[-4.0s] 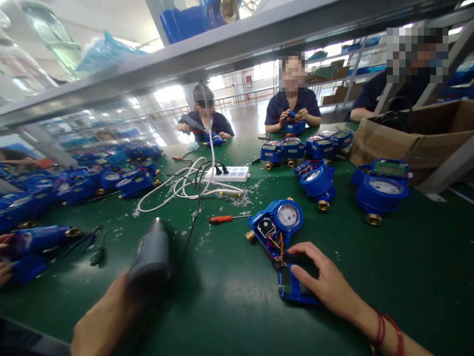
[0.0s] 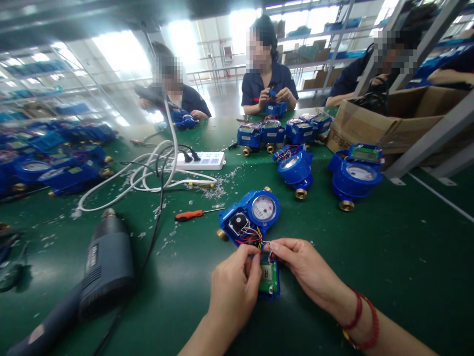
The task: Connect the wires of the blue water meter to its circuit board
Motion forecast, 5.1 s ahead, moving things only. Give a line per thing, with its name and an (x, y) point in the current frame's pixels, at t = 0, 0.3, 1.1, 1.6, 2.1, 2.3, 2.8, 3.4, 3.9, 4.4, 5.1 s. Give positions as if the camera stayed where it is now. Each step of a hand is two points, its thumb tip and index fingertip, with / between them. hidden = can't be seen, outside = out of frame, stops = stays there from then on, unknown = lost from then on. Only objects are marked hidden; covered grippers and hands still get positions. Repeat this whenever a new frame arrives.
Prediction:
green circuit board in blue cover: (267, 278) (270, 277) (272, 276) (273, 276) (271, 278) (271, 279) (274, 282) (270, 275) (272, 280) (273, 285) (275, 286)
left hand: (259, 258)/(262, 259) (269, 251)/(273, 249) (268, 244)/(268, 246) (268, 243)/(267, 246) (265, 242)/(263, 245) (266, 244)/(263, 247) (264, 243)/(262, 246) (263, 241)/(263, 242) (268, 254)/(268, 253) (261, 256)/(264, 260) (261, 257)/(264, 266)
right hand: (270, 246)/(263, 246) (271, 246)/(263, 248) (269, 246)/(262, 249) (270, 245)/(267, 250) (270, 246)/(268, 250) (269, 247)/(269, 251) (272, 249)/(272, 252) (271, 248)/(267, 252) (272, 255)/(266, 255) (271, 257)/(268, 258) (275, 259)/(272, 259)

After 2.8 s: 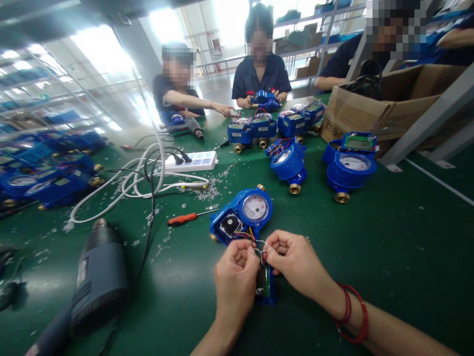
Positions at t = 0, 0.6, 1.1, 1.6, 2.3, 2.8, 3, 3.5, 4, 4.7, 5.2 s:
left hand: (255, 245)/(254, 248) (253, 244)/(255, 244) (260, 255)/(261, 254) (254, 258)/(257, 262) (254, 260)/(256, 268) (253, 261)/(255, 269) (253, 263)/(255, 270) (261, 262)/(259, 267) (257, 260)/(256, 265) (254, 265)/(253, 273) (253, 266)/(253, 271)
right hand: (264, 251)/(264, 253) (262, 250)/(259, 254) (264, 257)/(258, 257) (264, 258)/(260, 259) (268, 260)/(265, 261) (270, 259)/(266, 259) (269, 260)/(266, 258) (262, 258)/(261, 258) (262, 262)/(259, 261) (269, 262)/(265, 262) (265, 258)/(263, 259)

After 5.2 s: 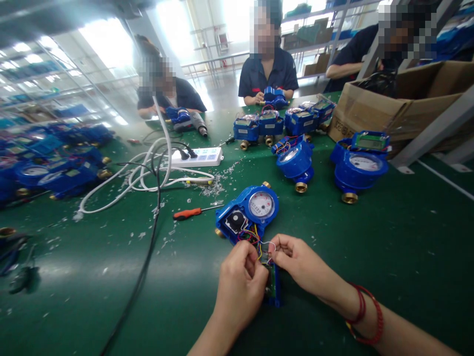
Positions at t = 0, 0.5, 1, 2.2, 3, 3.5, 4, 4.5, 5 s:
left hand: (258, 262)/(259, 267) (257, 251)/(255, 256) (256, 254)/(258, 239) (257, 258)/(263, 258) (255, 256)/(260, 248) (256, 260)/(263, 249) (252, 258)/(257, 254) (244, 252)/(248, 253) (245, 254)/(248, 264)
right hand: (271, 254)/(269, 256) (266, 251)/(268, 255) (265, 257)/(264, 261) (266, 249)/(268, 263) (259, 253)/(260, 260) (261, 243)/(261, 260) (267, 241)/(267, 251) (270, 239)/(269, 244) (271, 242)/(268, 246)

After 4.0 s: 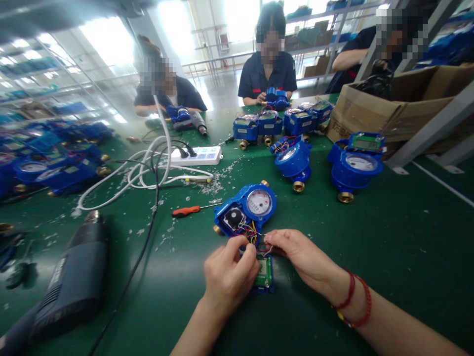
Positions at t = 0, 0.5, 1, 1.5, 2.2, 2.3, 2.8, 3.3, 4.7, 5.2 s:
left hand: (249, 254)/(254, 250) (241, 247)/(245, 248) (242, 249)/(245, 259) (251, 258)/(259, 244) (253, 254)/(257, 254) (253, 254)/(258, 256) (252, 257)/(257, 259) (250, 250)/(257, 252) (257, 256)/(264, 253) (259, 255)/(264, 248)
right hand: (264, 237)/(264, 247) (267, 235)/(266, 240) (268, 239)/(265, 242) (266, 233)/(266, 239) (264, 246)/(265, 250) (265, 246)/(264, 251) (269, 241)/(270, 248) (273, 238)/(274, 241) (265, 251)/(263, 256) (266, 254)/(265, 256)

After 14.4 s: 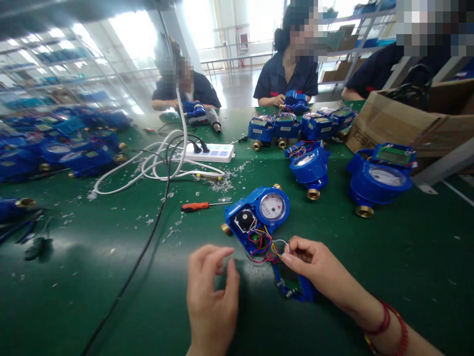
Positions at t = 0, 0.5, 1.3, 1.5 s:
left hand: (236, 264)/(237, 255) (274, 264)/(279, 265) (274, 262)/(280, 263) (272, 262)/(279, 260)
right hand: (281, 254)/(287, 261) (283, 251)/(286, 258) (288, 262)/(285, 255) (286, 261)/(278, 255)

